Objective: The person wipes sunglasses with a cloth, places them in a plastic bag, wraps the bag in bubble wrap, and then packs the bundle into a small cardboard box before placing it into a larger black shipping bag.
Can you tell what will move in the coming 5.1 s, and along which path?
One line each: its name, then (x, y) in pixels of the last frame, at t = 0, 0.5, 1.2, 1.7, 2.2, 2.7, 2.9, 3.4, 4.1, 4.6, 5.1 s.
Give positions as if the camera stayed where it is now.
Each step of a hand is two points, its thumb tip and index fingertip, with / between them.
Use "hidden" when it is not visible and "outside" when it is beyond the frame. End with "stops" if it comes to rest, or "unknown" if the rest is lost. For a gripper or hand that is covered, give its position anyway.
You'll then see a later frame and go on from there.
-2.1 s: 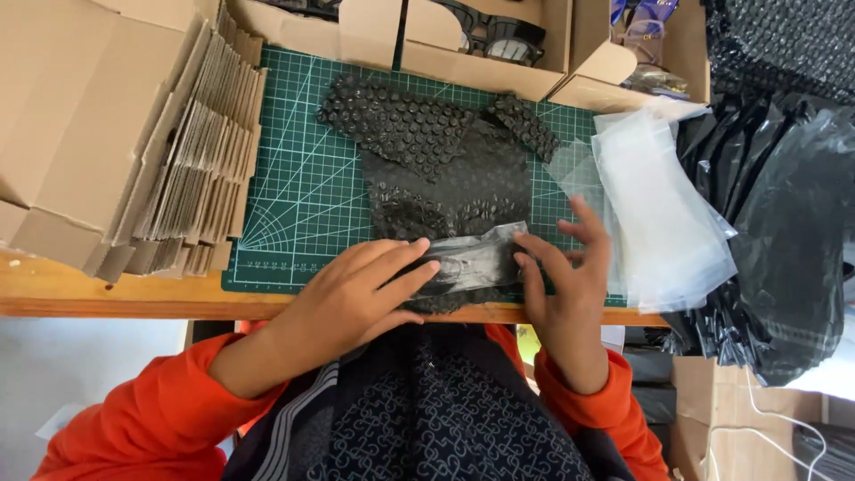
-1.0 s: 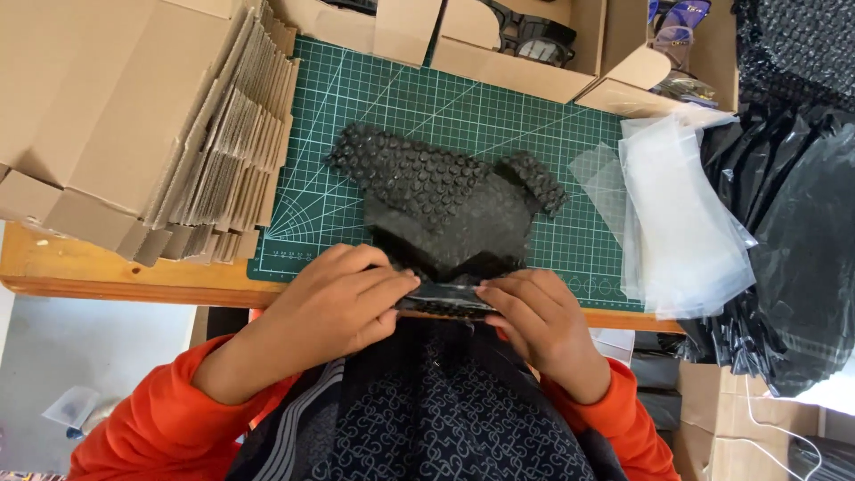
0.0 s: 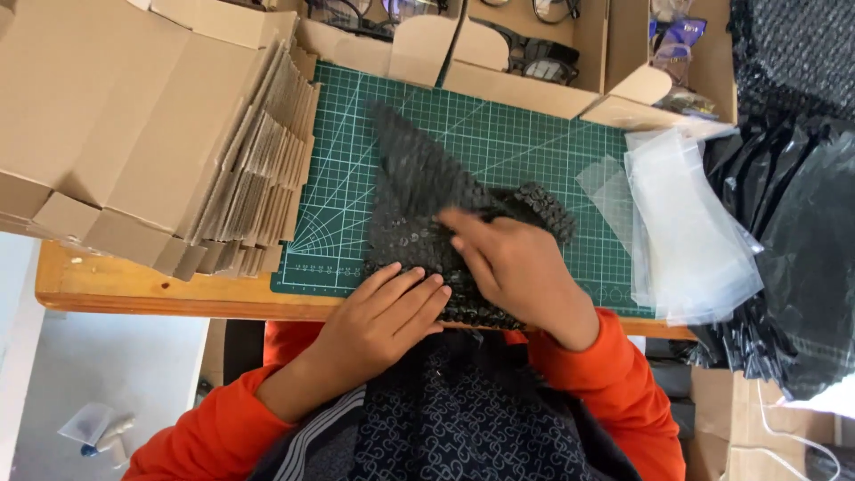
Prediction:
black bubble wrap sheet: (434, 234) (449, 215) (446, 214) (446, 217) (447, 218) (447, 238) (445, 233) (444, 234) (434, 248) (442, 249) (434, 248)
black cleaning cloth: hidden hidden (539, 216) (539, 216) (539, 216) (539, 216) (539, 216) (539, 216) (539, 216) (539, 216) (491, 211)
left hand: (447, 322)/(450, 289) (441, 328)/(452, 293) (431, 336)/(434, 288) (436, 271)/(396, 230) (432, 331)/(419, 274) (412, 322)/(411, 287) (423, 304)/(413, 272) (421, 272)/(409, 235) (417, 290)/(404, 248) (423, 276)/(448, 260) (431, 267)/(439, 249)
right hand: (461, 241)/(446, 219) (530, 236)/(509, 195) (488, 342)/(476, 300) (502, 272)/(498, 259) (502, 272)/(509, 272) (515, 273)/(502, 266) (501, 311)/(489, 272) (491, 264)/(510, 245) (488, 276)/(497, 248) (515, 249)/(497, 225) (525, 231)/(514, 200)

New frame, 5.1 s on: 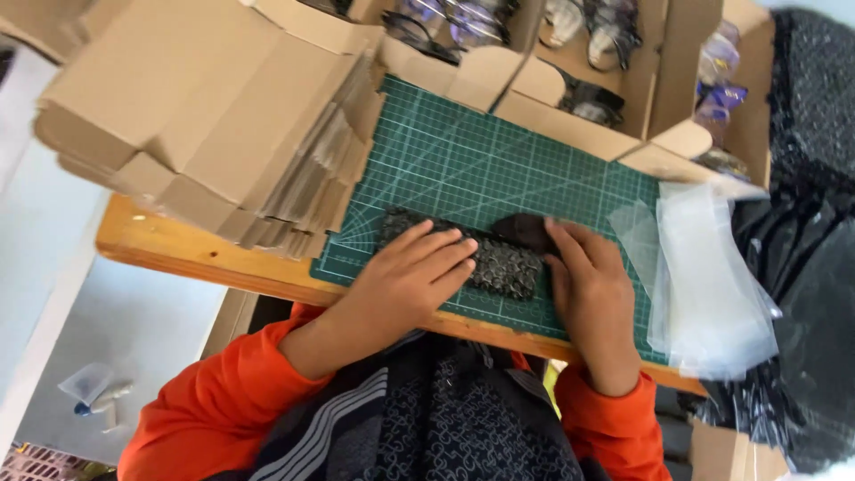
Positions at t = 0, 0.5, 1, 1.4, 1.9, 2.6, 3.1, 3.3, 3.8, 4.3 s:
black bubble wrap sheet: (470, 255) (455, 213) (446, 216) (439, 216) (437, 213) (535, 206) (612, 199) stops
black cleaning cloth: (525, 231) (604, 214) (653, 218) stops
small folding cardboard box: (214, 114) (214, 114) (214, 114) (201, 77) (193, 77) (466, 206) (484, 232) (482, 233) (480, 246) (480, 252)
left hand: (465, 273)/(475, 256) (462, 230)/(473, 225) (284, 195)/(245, 149) (245, 186)/(261, 155) (276, 194)/(240, 140) (402, 335)/(422, 329) (398, 355)/(431, 277) (376, 313)/(406, 268) (372, 283)/(393, 285) (378, 322)/(413, 255)
right hand: (554, 256)/(549, 224) (612, 223)/(620, 200) (500, 222)/(499, 194) (487, 222)/(483, 205) (462, 246)/(457, 207) (594, 212)/(599, 219) (601, 312)/(604, 267) (577, 318)/(581, 273) (564, 305)/(554, 296) (554, 308)/(562, 284)

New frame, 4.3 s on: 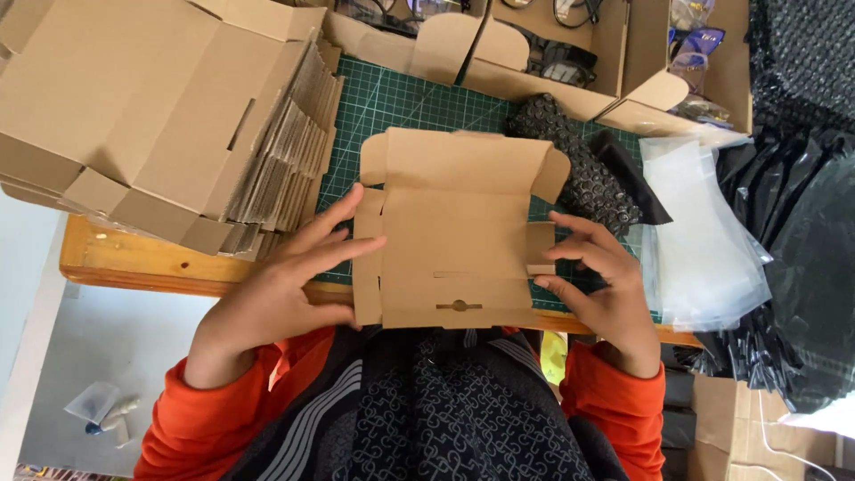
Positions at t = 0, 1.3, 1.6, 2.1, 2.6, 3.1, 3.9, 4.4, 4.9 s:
black bubble wrap sheet: (578, 166) (578, 166) (578, 166) (578, 166) (578, 166) (565, 173) (417, 243) (421, 253) (449, 252)
small folding cardboard box: (454, 232) (458, 245) (459, 246) (459, 228) (443, 220) (442, 216) (436, 206) (441, 212) (448, 215)
left hand: (359, 315)/(385, 244) (409, 304)/(422, 277) (421, 389)/(438, 264) (429, 295)/(428, 252) (416, 289)/(402, 285) (414, 282)/(394, 281) (414, 283)/(399, 272) (413, 289)/(399, 263) (415, 295)/(409, 235)
right hand: (538, 280)/(544, 255) (509, 285)/(529, 264) (520, 304)/(523, 273) (521, 284)/(538, 277) (551, 257)/(555, 234) (557, 194)/(580, 154) (463, 265)/(439, 247) (464, 253)/(443, 242) (569, 210)/(578, 191)

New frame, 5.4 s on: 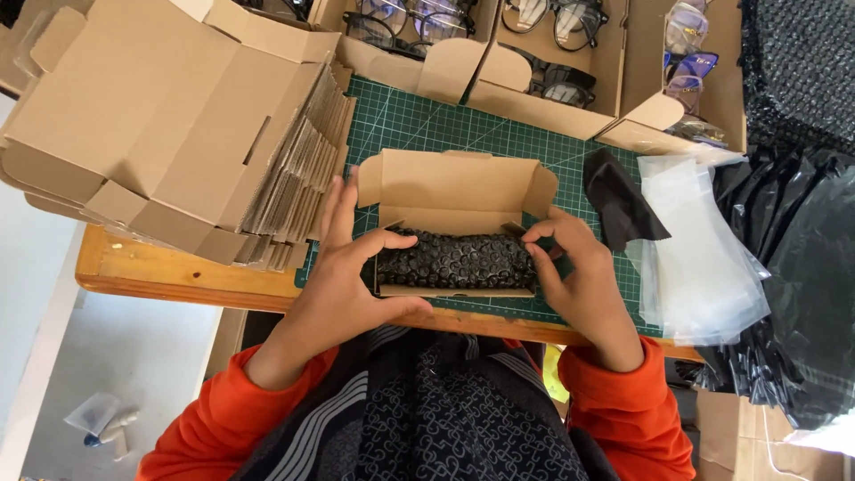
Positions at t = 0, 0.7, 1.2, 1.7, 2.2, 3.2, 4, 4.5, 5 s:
small folding cardboard box: (456, 224) (453, 245) (451, 243) (451, 245) (451, 245) (626, 333) (720, 391) (718, 383) (677, 376)
black plastic shipping bag: (812, 301) (812, 301) (812, 301) (812, 301) (812, 301) (812, 301) (812, 301) (836, 288) outside
left hand: (427, 303)/(417, 249) (419, 276)/(391, 219) (417, 276)/(371, 202) (421, 275)/(401, 242) (430, 285)/(411, 248) (609, 331)/(658, 340) (779, 332)/(782, 315) (821, 300)/(810, 313) outside
right hand: (531, 247)/(526, 243) (526, 262)/(559, 242) (528, 261)/(548, 225) (484, 291)/(491, 269) (455, 287)/(453, 273) (592, 376)/(618, 322) (709, 448)/(769, 407) (704, 437)/(774, 403) (673, 440)/(734, 394)

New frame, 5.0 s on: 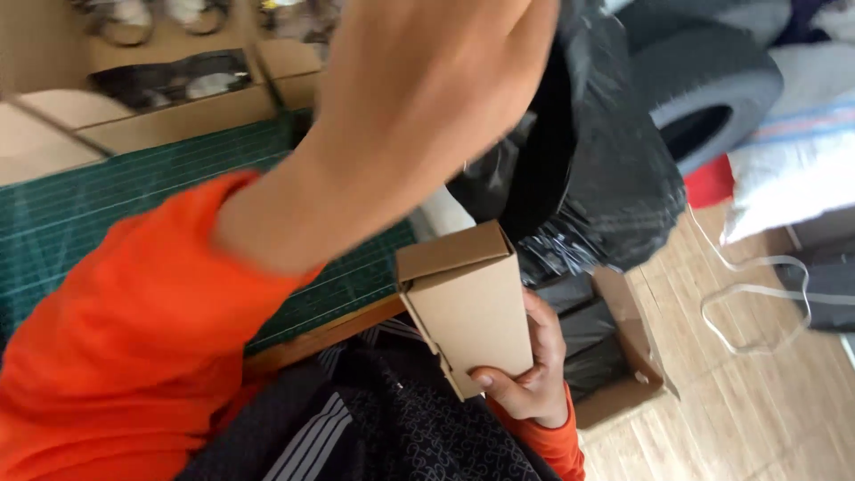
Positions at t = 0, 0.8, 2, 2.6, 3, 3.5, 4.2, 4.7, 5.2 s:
small folding cardboard box: (468, 307) (397, 351) hidden hidden hidden hidden hidden hidden hidden
black plastic shipping bag: (534, 147) (236, 250) (270, 222) (242, 260) (232, 268) (229, 283) (194, 283) (217, 280) (208, 302)
left hand: outside/(473, 37) (289, 330)/(316, 284) (292, 347)/(235, 256) (175, 324)/(189, 286) (165, 330)/(137, 292) (181, 351)/(130, 262) (197, 372)/(149, 297) (218, 395)/(146, 313) (162, 431)/(122, 345)
right hand: (484, 374)/(524, 294) (434, 390)/(397, 319) (335, 275)/(333, 257) (332, 364)/(326, 328) (349, 372)/(346, 354) (233, 222)/(201, 173) (172, 396)/(130, 328) (209, 400)/(156, 358) (250, 374)/(184, 334)

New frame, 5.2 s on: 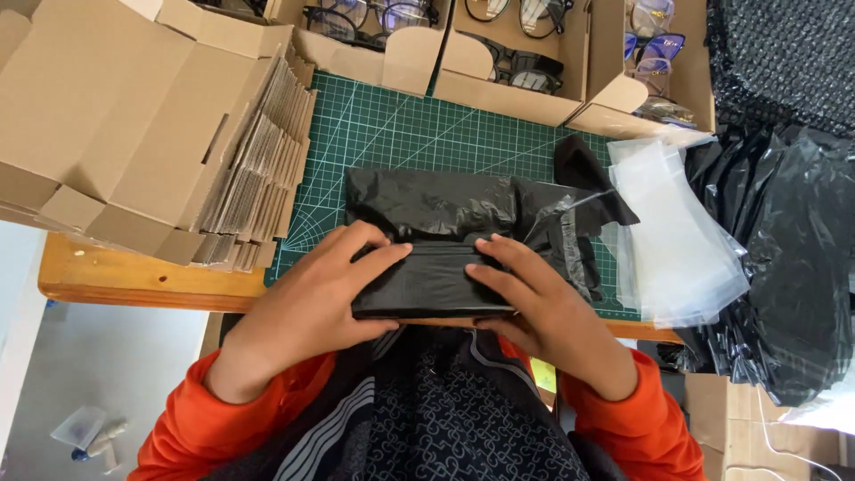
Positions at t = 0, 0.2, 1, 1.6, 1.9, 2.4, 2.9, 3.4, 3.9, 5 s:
black plastic shipping bag: (461, 247) (453, 250) (462, 237) (467, 237) (466, 247) (581, 309) (694, 401) (720, 410) hidden hidden
left hand: (392, 329)/(408, 250) (396, 319)/(383, 273) (421, 237)/(422, 179) (437, 284)/(427, 191) (443, 294)/(438, 201) (530, 350)/(568, 256) (604, 437)/(666, 366) (594, 388)/(661, 351) (580, 369)/(631, 345) (484, 248)/(500, 247)
right hand: (478, 322)/(469, 268) (501, 297)/(491, 247) (523, 228)/(515, 199) (536, 277)/(526, 215) (536, 241)/(526, 212) (639, 323)/(695, 290) (651, 437)/(725, 427) (750, 421)/(758, 416) (621, 380)/(647, 379) (551, 126)/(551, 104)

